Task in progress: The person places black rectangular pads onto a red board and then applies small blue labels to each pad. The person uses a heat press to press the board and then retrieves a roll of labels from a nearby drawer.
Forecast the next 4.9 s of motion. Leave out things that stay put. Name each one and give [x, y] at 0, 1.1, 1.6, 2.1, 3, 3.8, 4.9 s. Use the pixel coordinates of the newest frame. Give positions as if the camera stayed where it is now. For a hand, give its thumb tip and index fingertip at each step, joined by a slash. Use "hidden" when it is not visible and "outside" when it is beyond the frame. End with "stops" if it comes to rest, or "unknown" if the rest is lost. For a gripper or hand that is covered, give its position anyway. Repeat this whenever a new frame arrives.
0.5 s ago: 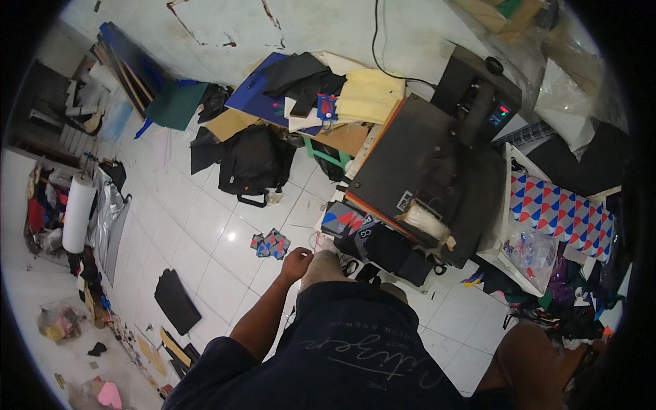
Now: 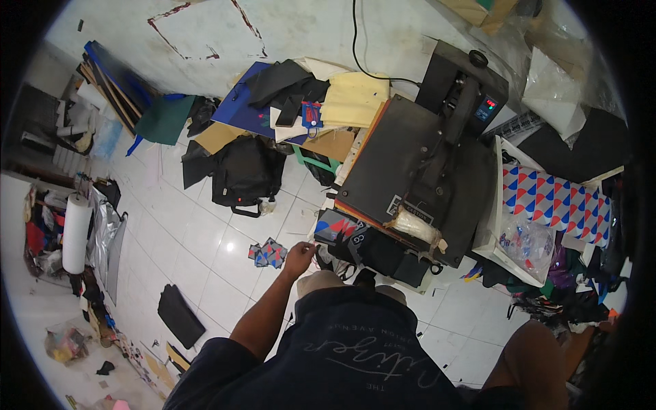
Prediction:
heat press upper plate with handle: [412, 179] [411, 166] [413, 165] [409, 168] [410, 173] [404, 177] [417, 165]
left hand: [314, 248]/[313, 249] [336, 191]/[352, 188] [337, 193]/[354, 190] [336, 198]/[351, 193] [338, 202]/[354, 197] [339, 201]/[350, 205] [304, 227]/[306, 229]
right hand: outside [396, 247]/[421, 219] [403, 241]/[416, 222] [402, 241]/[412, 221] [409, 250]/[415, 235] [427, 238]/[429, 221] [447, 182]/[475, 162]

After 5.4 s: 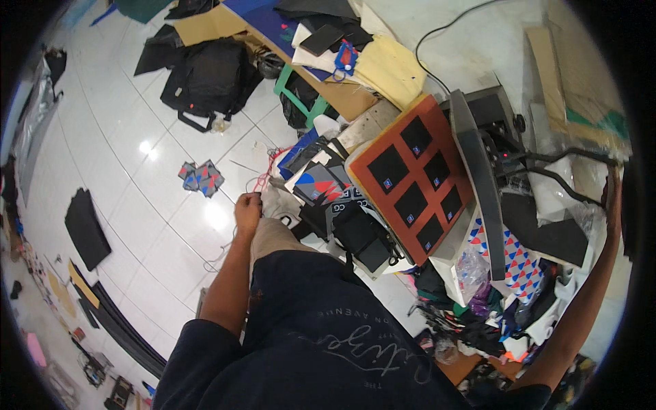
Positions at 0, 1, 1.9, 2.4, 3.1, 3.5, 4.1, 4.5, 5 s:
heat press upper plate with handle: [477, 176] [487, 169] stops
clear film with blue label: hidden hidden hidden hidden hidden hidden [455, 263] [474, 272] [478, 299]
left hand: [256, 195]/[258, 197] [212, 179]/[213, 185] [236, 188]/[235, 189] [266, 242]/[262, 241] [248, 269]/[243, 268] [289, 254]/[283, 250] [280, 249]/[272, 250] [284, 260]/[275, 254] [430, 289]/[432, 271]
right hand: [614, 177]/[608, 175] [550, 272]/[549, 264] [388, 292]/[387, 291] [367, 272]/[371, 267] [462, 270]/[474, 271] [447, 273]/[465, 267] [449, 266]/[457, 263] [471, 275]/[476, 273] [474, 297]/[477, 289]

